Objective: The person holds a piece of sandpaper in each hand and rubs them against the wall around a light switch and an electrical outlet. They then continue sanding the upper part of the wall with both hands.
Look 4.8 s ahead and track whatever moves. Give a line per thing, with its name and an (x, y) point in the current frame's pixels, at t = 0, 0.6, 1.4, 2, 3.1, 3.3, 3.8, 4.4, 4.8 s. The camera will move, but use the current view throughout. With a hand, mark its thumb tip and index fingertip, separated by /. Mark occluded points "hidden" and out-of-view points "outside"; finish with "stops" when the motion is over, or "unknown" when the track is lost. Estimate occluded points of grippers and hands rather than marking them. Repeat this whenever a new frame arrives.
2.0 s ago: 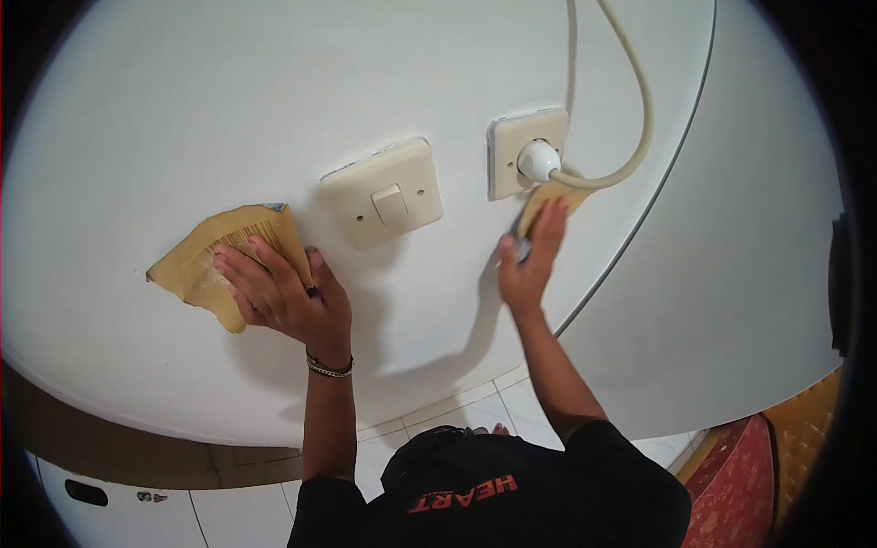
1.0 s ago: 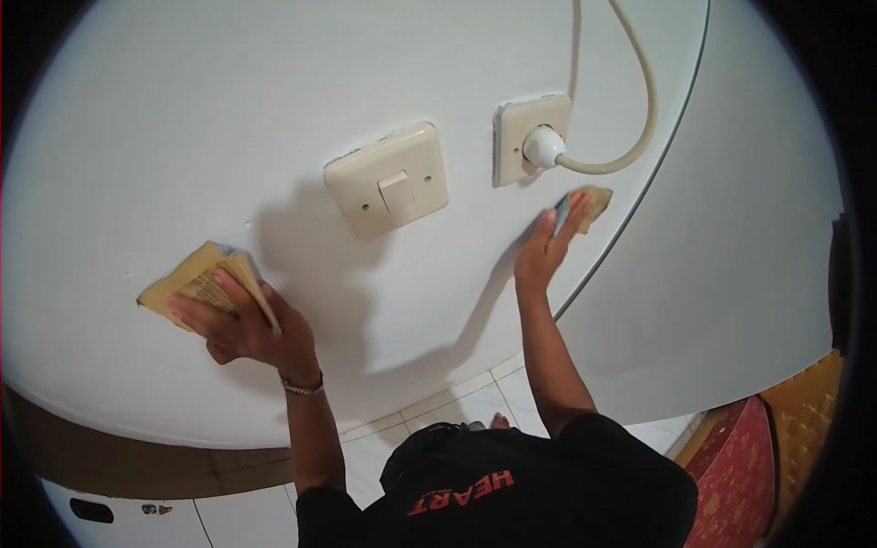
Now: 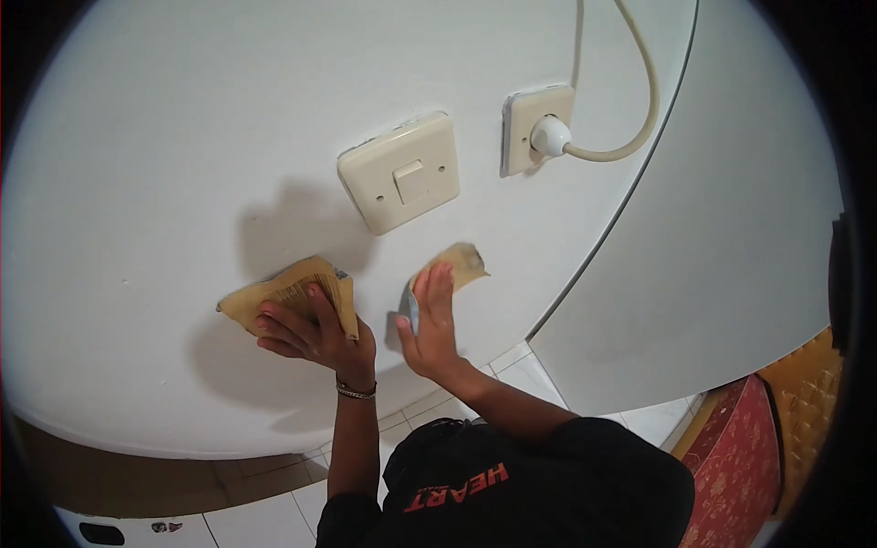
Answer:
tan and grey sandpaper with barcode: (290, 297) (296, 304) (290, 321) (297, 303) (299, 320) (298, 324) (307, 316) (297, 338) (299, 328)
tan and grey sandpaper with printed text: (445, 273) (537, 217) (542, 228) (463, 270) (453, 277) (508, 232) (429, 276) (506, 230) (497, 218)
left hand: (334, 304)/(309, 281) (334, 305)/(313, 286) (332, 323)/(305, 305) (334, 300)/(308, 286) (341, 321)/(311, 308) (344, 321)/(315, 309) (349, 317)/(321, 301) (337, 342)/(315, 324) (338, 328)/(317, 312)
right hand: (413, 309)/(446, 266) (485, 237)/(527, 211) (487, 250)/(526, 219) (429, 304)/(455, 265) (417, 317)/(439, 273) (454, 264)/(503, 224) (392, 325)/(400, 280) (442, 273)/(483, 224) (437, 258)/(479, 212)

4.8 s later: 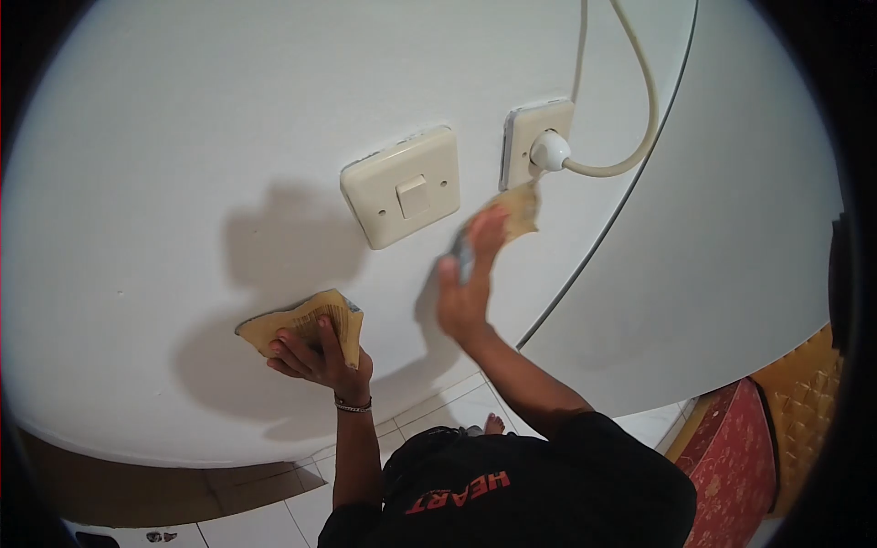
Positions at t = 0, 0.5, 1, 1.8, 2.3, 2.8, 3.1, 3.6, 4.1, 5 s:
tan and grey sandpaper with barcode: (304, 327) (306, 327) (307, 331) (301, 334) (421, 426) (474, 338) (515, 303) (559, 168) (528, 178) (530, 159)
tan and grey sandpaper with printed text: (502, 221) (441, 265) (454, 286) (440, 276) (463, 353) (430, 348) (406, 344) (357, 336) (268, 268) (268, 289)
left hand: (342, 328)/(323, 312) (334, 332)/(318, 316) (334, 333)/(319, 321) (340, 347)/(316, 328) (388, 411)/(400, 394) (464, 326)/(464, 326) (488, 322)/(481, 316) (388, 334)/(347, 341) (318, 263)/(263, 261) (316, 290)/(289, 264)
right hand: (443, 259)/(484, 215) (405, 310)/(421, 263) (423, 324)/(432, 286) (408, 321)/(427, 273) (496, 354)/(463, 345) (518, 311)/(504, 302) (539, 282)/(528, 293) (557, 192)/(561, 161) (517, 199)/(521, 162) (513, 181)/(507, 146)

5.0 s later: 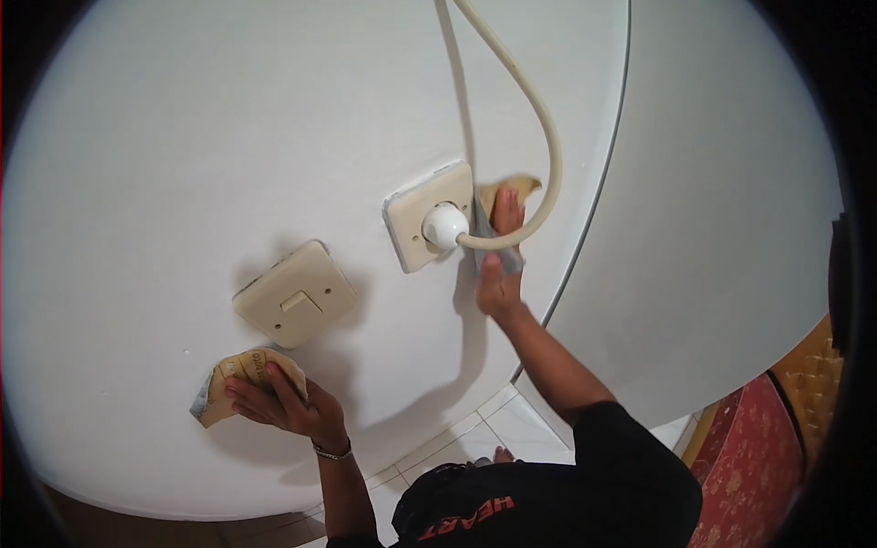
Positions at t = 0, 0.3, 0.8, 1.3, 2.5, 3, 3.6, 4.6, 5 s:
tan and grey sandpaper with barcode: (502, 219) (526, 211) (503, 271) (481, 300) (557, 255) (538, 270) (533, 254) (531, 257) (551, 269)
tan and grey sandpaper with printed text: (244, 382) (259, 377) (276, 390) (269, 392) (283, 393) (287, 400) (284, 417) (290, 423) (291, 423)
left hand: (291, 379)/(261, 357) (305, 375)/(275, 355) (322, 386)/(293, 371) (316, 385)/(284, 374) (332, 383)/(298, 374) (336, 390)/(301, 379) (328, 410)/(294, 402) (332, 412)/(298, 407) unknown
right hand: (485, 247)/(476, 207) (498, 253)/(520, 200) (482, 300)/(506, 254) (458, 321)/(484, 285) (532, 261)/(533, 257) (511, 284)/(524, 271) (501, 284)/(509, 263) (497, 281)/(493, 273) (539, 280)/(516, 285)

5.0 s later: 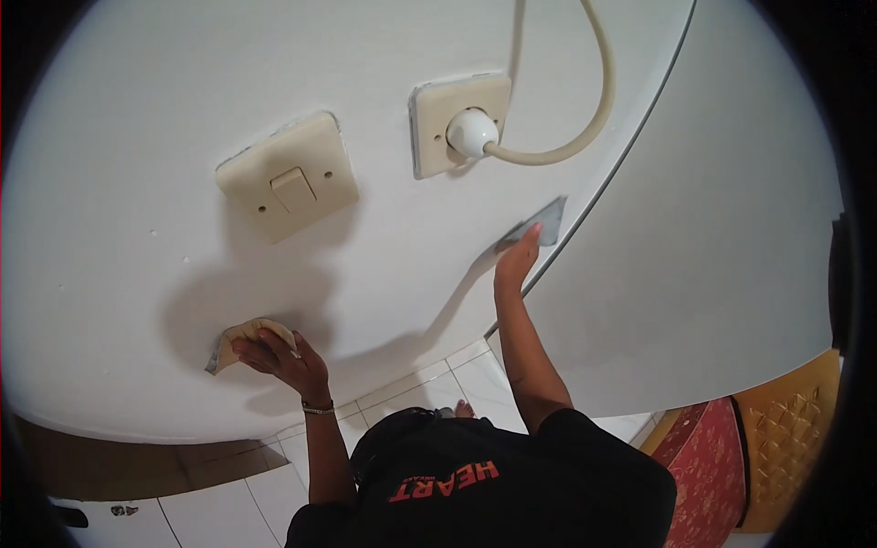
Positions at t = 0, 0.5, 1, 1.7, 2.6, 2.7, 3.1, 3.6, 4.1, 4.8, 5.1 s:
tan and grey sandpaper with barcode: (544, 223) (544, 207) (525, 190) (487, 262) (500, 245) (526, 208) (533, 217) (503, 225) (459, 263) (472, 216) (503, 226)
tan and grey sandpaper with printed text: (247, 342) (247, 343) (248, 343) (208, 344) hidden hidden hidden (222, 318) (222, 318) (224, 319) (213, 327)
right hand: (529, 231)/(505, 233) (527, 214)/(503, 210) (493, 205)/(487, 197) (462, 273)/(491, 248) (467, 254)/(484, 236) (482, 226)/(501, 208) (495, 225)/(497, 218) (473, 241)/(502, 216) (432, 289)/(456, 250) (431, 245)/(457, 202) (476, 239)/(505, 212)

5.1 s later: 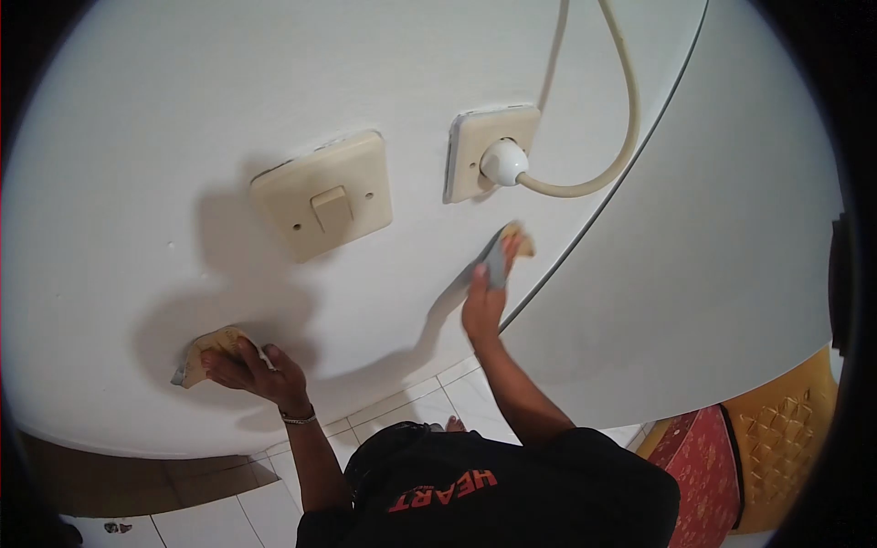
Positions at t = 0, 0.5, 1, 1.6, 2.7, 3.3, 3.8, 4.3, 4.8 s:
tan and grey sandpaper with barcode: (506, 252) (500, 231) (400, 267) (408, 289) (562, 216) (502, 258) (483, 230) (401, 273) (481, 280)
tan and grey sandpaper with printed text: (212, 353) (197, 367) (208, 360) (195, 375) (226, 251) (252, 306) (242, 293) (285, 300) (276, 336)
left hand: (269, 345)/(236, 331) (245, 353)/(196, 365) (256, 355)/(224, 347) (239, 374)/(205, 361) (301, 247)/(236, 228) (318, 299)/(258, 299) (309, 294)/(243, 284) (340, 310)/(295, 291) (329, 329)/(271, 327)
right hand: (480, 265)/(508, 238) (462, 249)/(476, 232) (376, 295)/(392, 253) (377, 311)/(395, 271) (532, 232)/(555, 214) (480, 272)/(512, 243) (431, 251)/(469, 213) (375, 305)/(373, 259) (456, 288)/(490, 272)

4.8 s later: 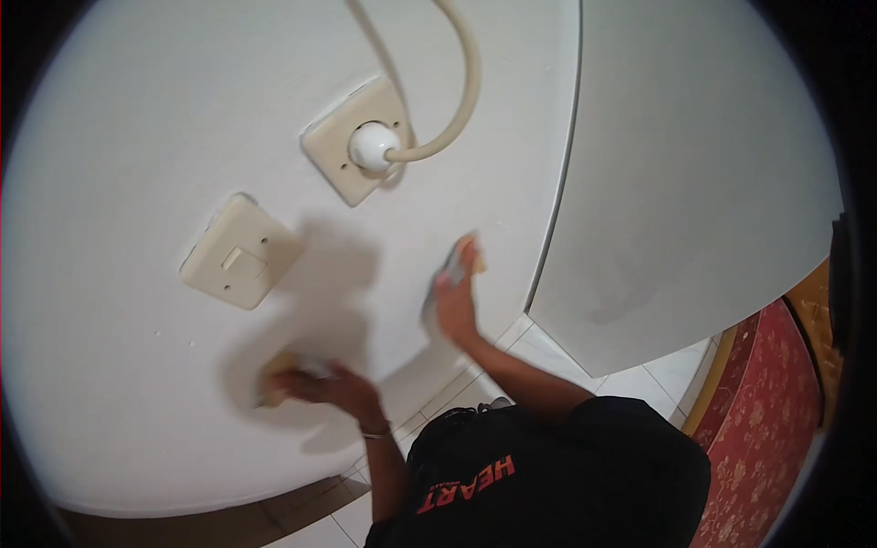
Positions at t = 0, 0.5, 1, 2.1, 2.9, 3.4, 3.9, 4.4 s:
tan and grey sandpaper with barcode: (465, 259) (417, 264) (394, 271) (494, 152) (446, 182) (473, 160) (419, 217) (383, 255)
tan and grey sandpaper with printed text: (285, 378) (302, 345) (283, 358) (177, 433) (179, 435) (168, 423) (240, 366) (252, 355)
left hand: (329, 357)/(280, 371) (329, 338)/(285, 361) (321, 339)/(275, 359) (192, 418)/(178, 430) (196, 414)/(188, 419) (194, 397)/(168, 425) (294, 343)/(240, 370) (314, 332)/(255, 351)
right hand: (441, 275)/(472, 247) (400, 296)/(403, 253) (396, 299)/(371, 276) (464, 176)/(481, 148) (403, 236)/(398, 193) (445, 190)/(478, 166) (404, 258)/(407, 210) (396, 291)/(372, 254)

